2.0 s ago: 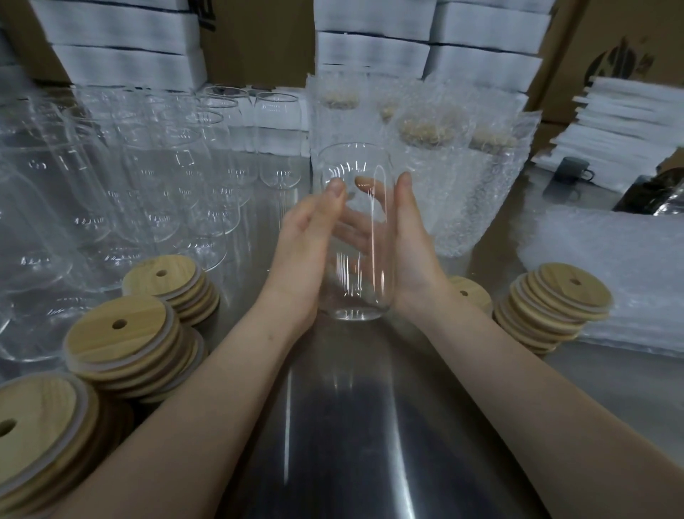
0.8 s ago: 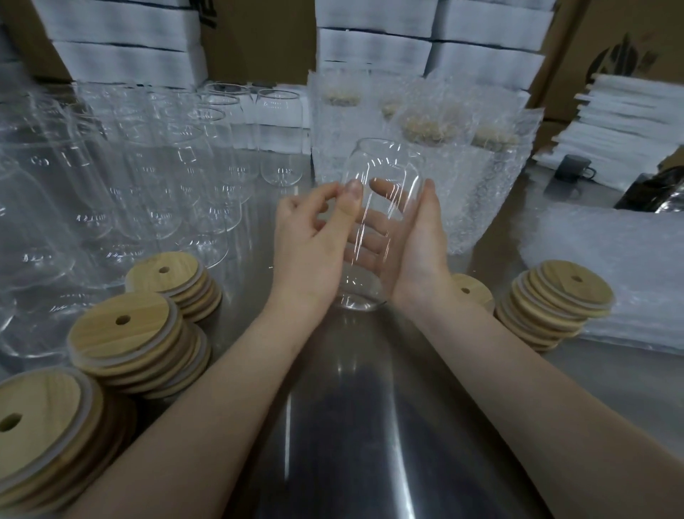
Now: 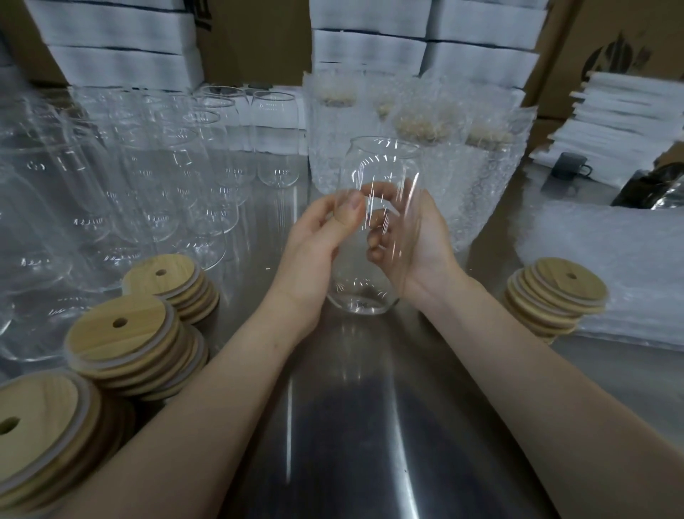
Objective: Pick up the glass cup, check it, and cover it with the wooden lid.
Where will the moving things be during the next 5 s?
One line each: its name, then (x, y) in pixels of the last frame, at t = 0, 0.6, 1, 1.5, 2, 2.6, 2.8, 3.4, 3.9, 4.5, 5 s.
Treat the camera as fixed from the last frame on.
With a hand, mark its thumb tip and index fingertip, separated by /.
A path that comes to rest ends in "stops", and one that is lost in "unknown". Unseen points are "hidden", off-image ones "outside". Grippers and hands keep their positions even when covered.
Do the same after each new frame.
clear glass cup: (374, 225) (369, 224) (373, 219) (350, 212) (311, 216) (317, 221) (309, 222) (301, 225) (305, 225) (317, 227) (311, 221)
left hand: (362, 200)/(370, 197) (397, 219)/(343, 179) (350, 194)/(363, 186) (336, 179)/(364, 199) (265, 165)/(326, 199) (294, 176)/(337, 196) (287, 174)/(324, 193) (271, 180)/(318, 202) (276, 178)/(328, 197) (285, 180)/(340, 198) (281, 179)/(331, 195)
right hand: (400, 181)/(364, 196) (416, 175)/(373, 189) (401, 189)/(379, 197) (400, 180)/(375, 176) (297, 256)/(316, 176) (295, 230)/(323, 184) (316, 215)/(321, 177) (320, 255)/(319, 180) (290, 267)/(312, 183) (350, 189)/(327, 178) (354, 200)/(331, 180)

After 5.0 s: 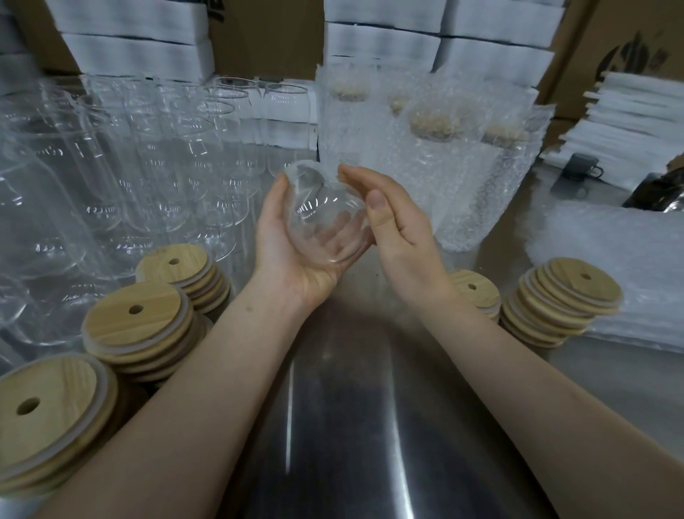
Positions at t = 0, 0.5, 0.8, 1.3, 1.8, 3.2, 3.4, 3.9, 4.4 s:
clear glass cup: (324, 214) (321, 196) (318, 203) (320, 206) (312, 205) stops
round wooden lid: (472, 288) (472, 288) (463, 285) (401, 226) (396, 236) (410, 230) (407, 220) stops
left hand: (296, 171)/(344, 189) (347, 196)/(286, 166) (356, 217)/(288, 164) (356, 223)/(291, 165) (348, 217)/(277, 162) (350, 208)/(282, 170) stops
right hand: (369, 194)/(346, 174) (410, 283)/(420, 259) (435, 316)/(427, 276) (403, 200)/(380, 207) (400, 203)/(379, 210) (384, 206)/(389, 196) (405, 185)/(387, 183) (405, 193)/(398, 196) (390, 199)/(396, 197)

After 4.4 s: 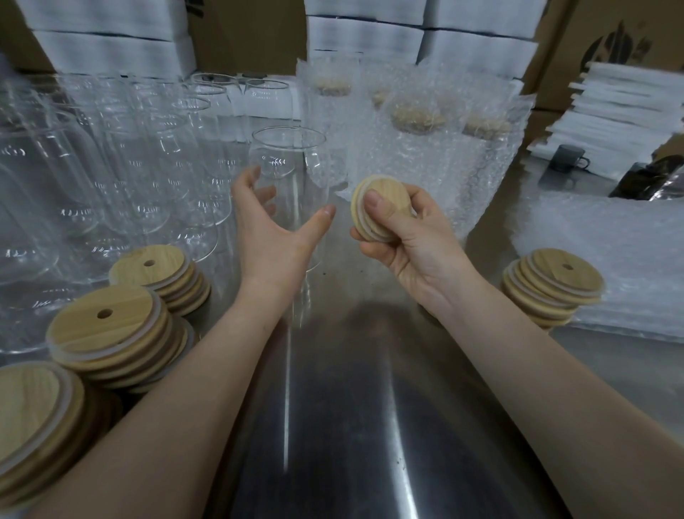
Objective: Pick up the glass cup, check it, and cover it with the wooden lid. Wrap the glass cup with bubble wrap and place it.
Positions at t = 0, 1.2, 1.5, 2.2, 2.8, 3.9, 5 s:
clear glass cup: (291, 200) (290, 199) (291, 200) (328, 201) (344, 209) (343, 207) (269, 196)
round wooden lid: (382, 209) (384, 208) (385, 206) (418, 187) (404, 175) (389, 166) (265, 131)
bubble wrap bag: (606, 248) (606, 248) (606, 248) (606, 248) (606, 248) (606, 248) (560, 213)
left hand: (330, 204)/(260, 166) (329, 204)/(258, 164) (333, 206)/(250, 165) (354, 238)/(304, 160) (354, 248)/(331, 160) (361, 241)/(327, 156) (319, 187)/(216, 137)
right hand: (368, 193)/(377, 191) (391, 189)/(381, 186) (402, 186)/(377, 194) (434, 164)/(412, 151) (392, 175)/(391, 139) (391, 175)/(395, 132) (586, 188)/(568, 187)

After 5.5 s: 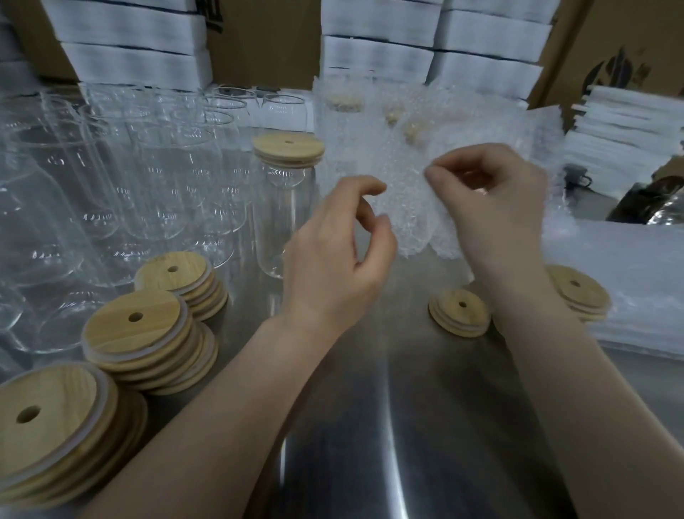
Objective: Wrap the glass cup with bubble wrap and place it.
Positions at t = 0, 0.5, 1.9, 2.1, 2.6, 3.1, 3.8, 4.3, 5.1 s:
clear glass cup: (286, 212) (286, 212) (286, 212) (286, 212) (286, 212) (286, 212) (286, 212) (288, 212) (418, 184)
round wooden lid: (287, 147) (287, 147) (287, 147) (287, 147) (287, 147) (287, 147) (287, 147) (287, 147) (475, 103)
bubble wrap bag: (476, 177) (396, 213) (392, 229) (394, 239) (392, 241) (389, 241) (384, 234) (388, 251) (390, 243)
left hand: (383, 213)/(378, 185) (359, 207)/(365, 221) (383, 233)/(349, 184) (387, 233)/(349, 186) (390, 233)/(351, 198) (367, 273)/(357, 250) (344, 263)/(360, 276) (346, 245)/(359, 261) (340, 231)/(349, 250)
right hand: (432, 168)/(436, 167) (372, 229)/(362, 215) (381, 240)/(368, 226) (397, 227)/(377, 226) (382, 267)/(360, 230) (420, 211)/(412, 204) (427, 181)/(415, 156) (254, 207)/(302, 127) (437, 144)/(471, 111)

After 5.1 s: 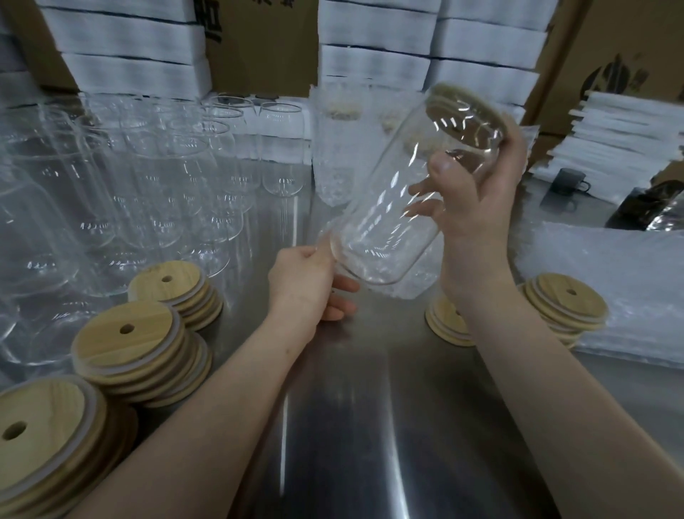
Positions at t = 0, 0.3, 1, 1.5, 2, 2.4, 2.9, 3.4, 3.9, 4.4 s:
clear glass cup: (411, 193) (412, 200) (407, 189) (402, 194) (379, 206) (367, 209) (389, 194) (379, 208) (363, 223) (352, 233)
round wooden lid: (467, 112) (459, 117) (456, 129) (464, 133) (426, 150) (400, 155) (447, 132) (405, 148) (372, 170) (359, 168)
bubble wrap bag: (385, 251) (383, 253) (374, 252) (374, 258) (359, 243) (353, 231) (369, 221) (365, 230) (361, 234) (356, 228)
left hand: (336, 239)/(345, 258) (338, 236)/(344, 249) (362, 254)/(345, 207) (376, 264)/(333, 204) (393, 250)/(329, 181) (398, 235)/(310, 152) (388, 266)/(344, 200) (406, 245)/(358, 202) (394, 246)/(349, 200) (369, 254)/(343, 194)
right hand: (428, 155)/(464, 120) (414, 162)/(472, 121) (407, 168)/(472, 130) (418, 168)/(478, 138) (379, 188)/(437, 152) (360, 206)/(415, 153) (400, 175)/(465, 138) (360, 201)/(422, 149) (367, 197)/(388, 166) (436, 187)/(433, 142)

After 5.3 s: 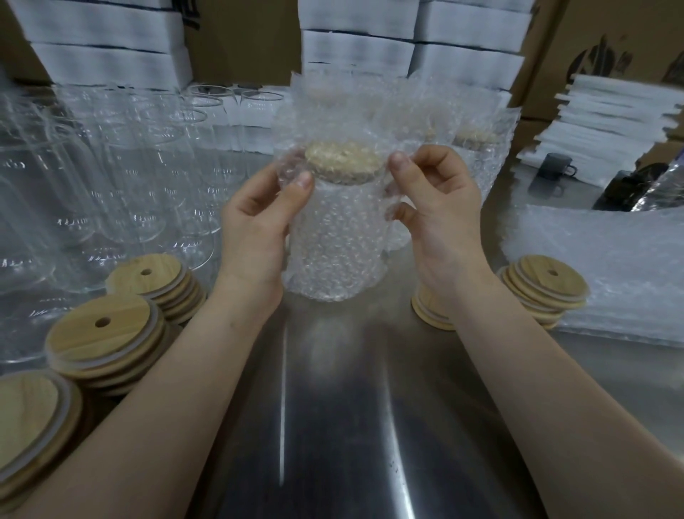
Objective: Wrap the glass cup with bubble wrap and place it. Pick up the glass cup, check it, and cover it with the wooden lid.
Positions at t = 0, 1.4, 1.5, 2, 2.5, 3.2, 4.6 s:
clear glass cup: (338, 225) (330, 222) (327, 222) (317, 215) (309, 193) (319, 156) (326, 156)
round wooden lid: (342, 161) (329, 154) (327, 156) (314, 149) (308, 134) (318, 103) (325, 104)
bubble wrap bag: (339, 203) (331, 209) (328, 209) (318, 206) (308, 189) (319, 156) (326, 154)
left hand: (307, 181)/(309, 154) (287, 172)/(292, 163) (291, 180)/(282, 169) (308, 187)/(284, 180) (339, 220)/(277, 173) (311, 247)/(322, 232) (290, 236)/(301, 223)
right hand: (392, 161)/(404, 162) (381, 174)/(368, 163) (363, 162)/(358, 167) (280, 166)/(326, 155) (280, 158)/(331, 129) (297, 119)/(342, 107) (276, 113)/(264, 115)

